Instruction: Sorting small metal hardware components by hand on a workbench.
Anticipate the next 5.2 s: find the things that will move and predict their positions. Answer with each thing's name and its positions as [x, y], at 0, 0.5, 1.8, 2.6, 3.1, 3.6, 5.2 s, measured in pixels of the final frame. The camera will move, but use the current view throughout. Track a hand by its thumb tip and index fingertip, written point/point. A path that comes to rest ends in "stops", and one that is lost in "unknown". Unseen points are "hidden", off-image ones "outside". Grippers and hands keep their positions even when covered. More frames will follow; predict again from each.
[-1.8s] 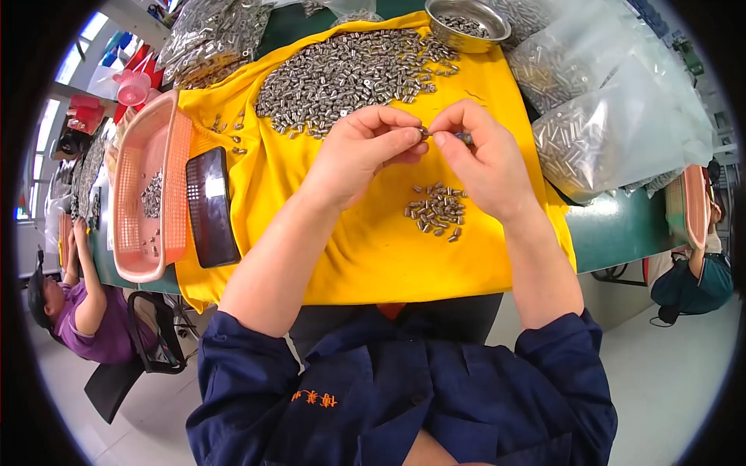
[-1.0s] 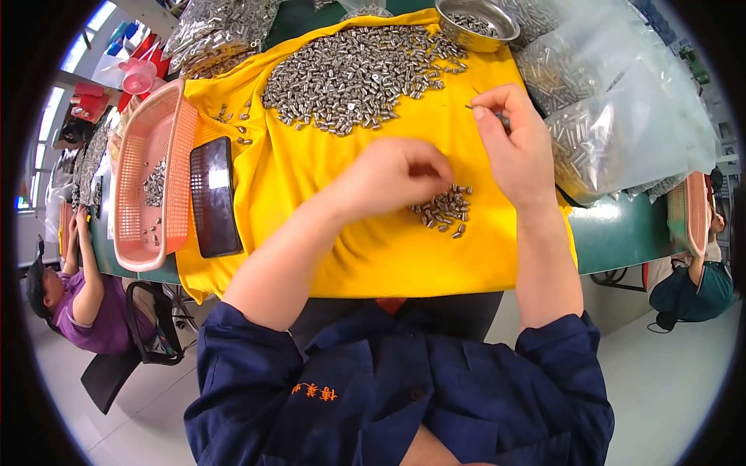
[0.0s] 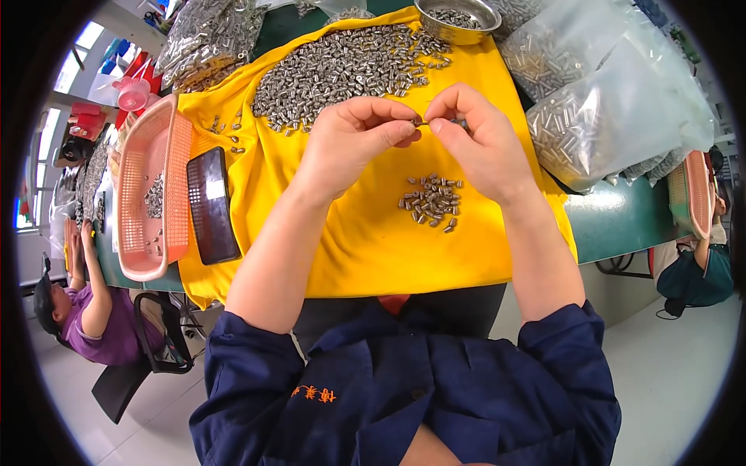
thin metal pin tool with green handle: [450, 122] [439, 129] [444, 122] [480, 101] [465, 109] [454, 118] [442, 126]
small metal cylinder: [416, 121] [416, 129] [412, 123] [456, 184] hidden hidden hidden
small metal cylinder: hidden hidden hidden hidden [376, 118] [412, 126] [412, 128]
left hand: [404, 126]/[409, 116] [407, 133]/[411, 123] [394, 116]/[407, 113] [438, 180]/[446, 165] [371, 122]/[369, 118] [405, 127]/[409, 119] [397, 124]/[405, 117]
right hand: [434, 121]/[432, 119] [429, 134]/[430, 127] [431, 123]/[429, 118] [466, 99]/[463, 96] [451, 108]/[449, 99] [442, 116]/[441, 110] [427, 128]/[425, 123]

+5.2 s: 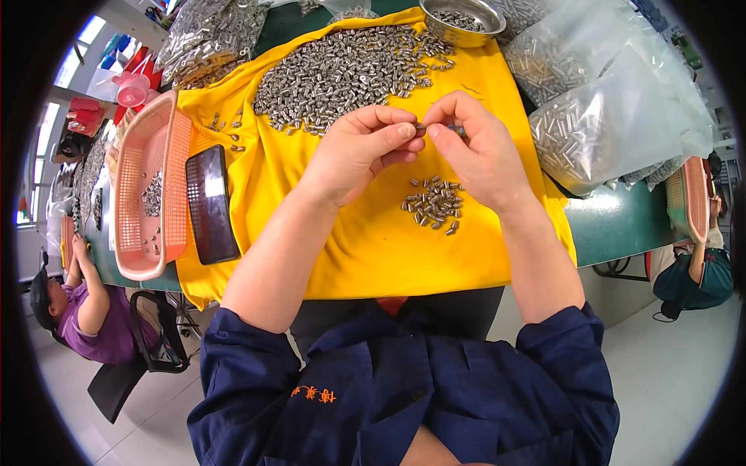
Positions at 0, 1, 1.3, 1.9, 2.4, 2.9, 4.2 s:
thin metal pin tool with green handle: [449, 128] [474, 108] [470, 107] [473, 104] [465, 106] [456, 115] [442, 133]
left hand: [403, 125]/[411, 119] [465, 202]/[455, 193] [458, 197]/[456, 189] [364, 133]/[357, 128] [366, 126]/[370, 120] [379, 126]/[382, 121] [394, 145]/[401, 131]
right hand: [434, 130]/[432, 125] [460, 104]/[458, 98] [456, 104]/[454, 98] [459, 103]/[456, 98] [450, 105]/[448, 98] [444, 115]/[439, 110] [431, 134]/[430, 130]

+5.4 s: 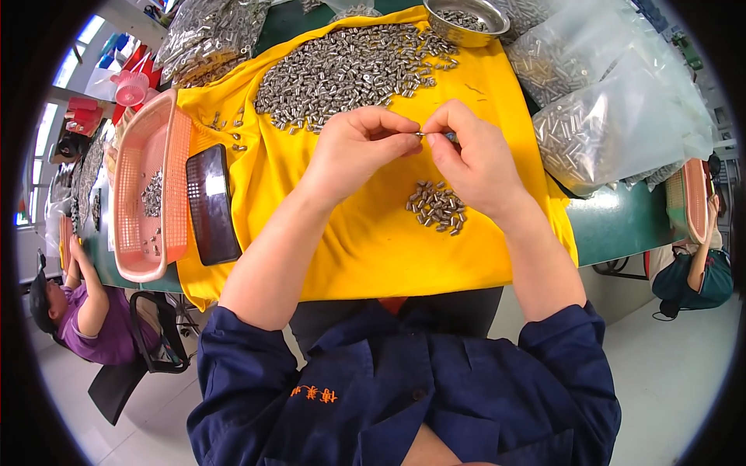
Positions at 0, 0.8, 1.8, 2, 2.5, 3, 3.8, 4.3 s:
thin metal pin tool with green handle: [444, 135] [490, 103] [458, 120] [455, 123] [461, 117] [458, 122] [481, 96] [476, 103]
small metal cylinder: [417, 135] [461, 184] hidden hidden hidden hidden hidden hidden
small metal cylinder: hidden hidden [427, 123] [426, 125] [401, 125] [419, 121] [462, 163] [483, 186]
left hand: [410, 138]/[412, 129] [437, 176]/[441, 163] [413, 124]/[415, 115] [414, 126]/[418, 117] [394, 130]/[398, 120] [402, 120]/[410, 111] [414, 134]/[419, 127] [389, 101]/[380, 97]
right hand: [433, 136]/[433, 131] [474, 98]/[473, 94] [443, 121]/[440, 116] [440, 124]/[439, 121] [444, 123]/[447, 117] [441, 121]/[441, 118] [463, 101]/[460, 95] [460, 101]/[457, 95]

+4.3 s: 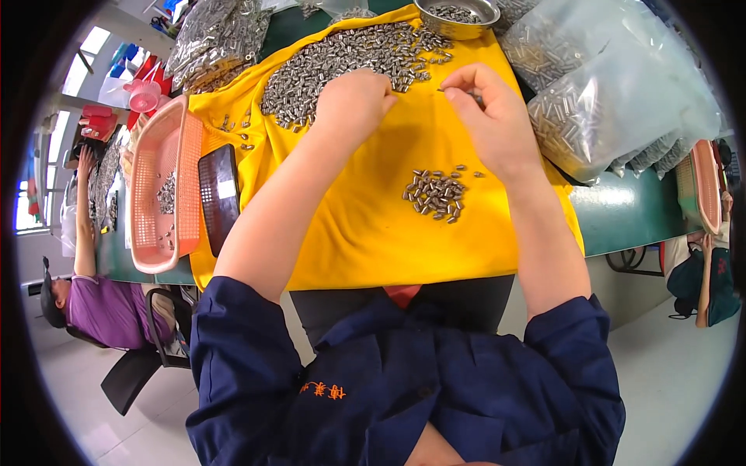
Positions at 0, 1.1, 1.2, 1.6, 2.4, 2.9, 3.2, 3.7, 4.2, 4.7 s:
thin metal pin tool with green handle: [467, 93] [448, 114] [446, 115] [439, 120] [450, 112] [448, 114] [448, 114] [444, 119] [480, 91] [472, 92]
small metal cylinder: hidden [416, 117] [415, 118] [415, 121] [404, 125] [412, 116] [415, 118] [417, 121] [477, 174] [477, 174]
left hand: [389, 98]/[381, 95] [408, 118]/[413, 109] [408, 119]/[412, 110] [411, 125]/[415, 116] [401, 129]/[405, 119] [401, 114]/[408, 106] [403, 115]/[410, 107] [411, 119]/[413, 114] [436, 142]/[445, 128] [394, 97]/[396, 93]
right hand: [451, 92]/[448, 86] [435, 115]/[434, 113] [433, 117]/[434, 113] [430, 124]/[431, 119] [437, 114]/[438, 110] [434, 114]/[431, 110] [434, 117]/[431, 111] [433, 120]/[432, 115] [465, 90]/[463, 87] [458, 92]/[456, 85]

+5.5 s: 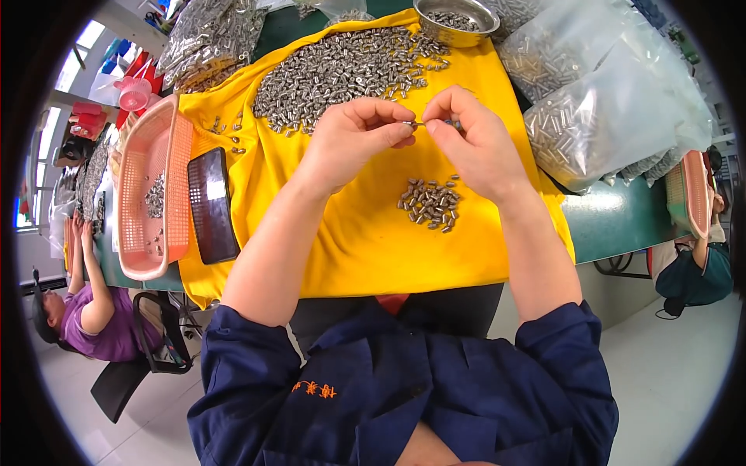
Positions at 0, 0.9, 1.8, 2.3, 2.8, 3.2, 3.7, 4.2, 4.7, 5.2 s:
thin metal pin tool with green handle: [446, 122] [452, 116] [442, 126] [478, 98] [465, 103] [444, 121] [438, 129] [433, 133] [443, 123] [438, 129]
small metal cylinder: [410, 125] [406, 127] [415, 127] [487, 187] [487, 187] hidden hidden hidden hidden hidden
left hand: [404, 126]/[407, 116] [397, 131]/[403, 117] [407, 124]/[409, 121] [419, 150]/[428, 132] [369, 114]/[368, 109] [402, 125]/[407, 112] [402, 132]/[408, 122] [402, 134]/[401, 123] [392, 120]/[400, 114] [401, 123]/[407, 117]
right hand: [432, 125]/[431, 122] [441, 115]/[442, 110] [431, 130]/[431, 123] [461, 96]/[456, 91] [451, 102]/[448, 96] [431, 122]/[429, 119] [428, 132]/[430, 127] [428, 133]/[429, 128] [428, 125]/[429, 120] [429, 129]/[429, 126]

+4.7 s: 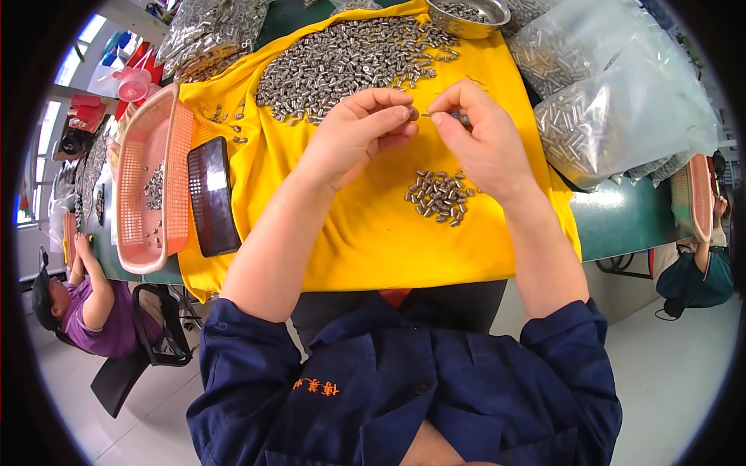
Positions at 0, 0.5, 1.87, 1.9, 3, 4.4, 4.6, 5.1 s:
thin metal pin tool with green handle: [453, 114] [448, 120] [462, 112] [461, 114] [458, 112] [491, 94] [495, 83] [473, 103]
left hand: [401, 110]/[409, 104] [410, 112]/[416, 107] [415, 126]/[414, 113] [416, 125]/[415, 112] [404, 118]/[408, 109] [428, 146]/[439, 135] [408, 81]/[414, 76] [407, 100]/[410, 97]
right hand: [438, 116]/[439, 110] [440, 120]/[439, 116] [449, 109]/[447, 101] [448, 111]/[446, 104] [446, 112]/[448, 105] [479, 88]/[477, 82] [474, 85]/[474, 81] [457, 105]/[457, 98]

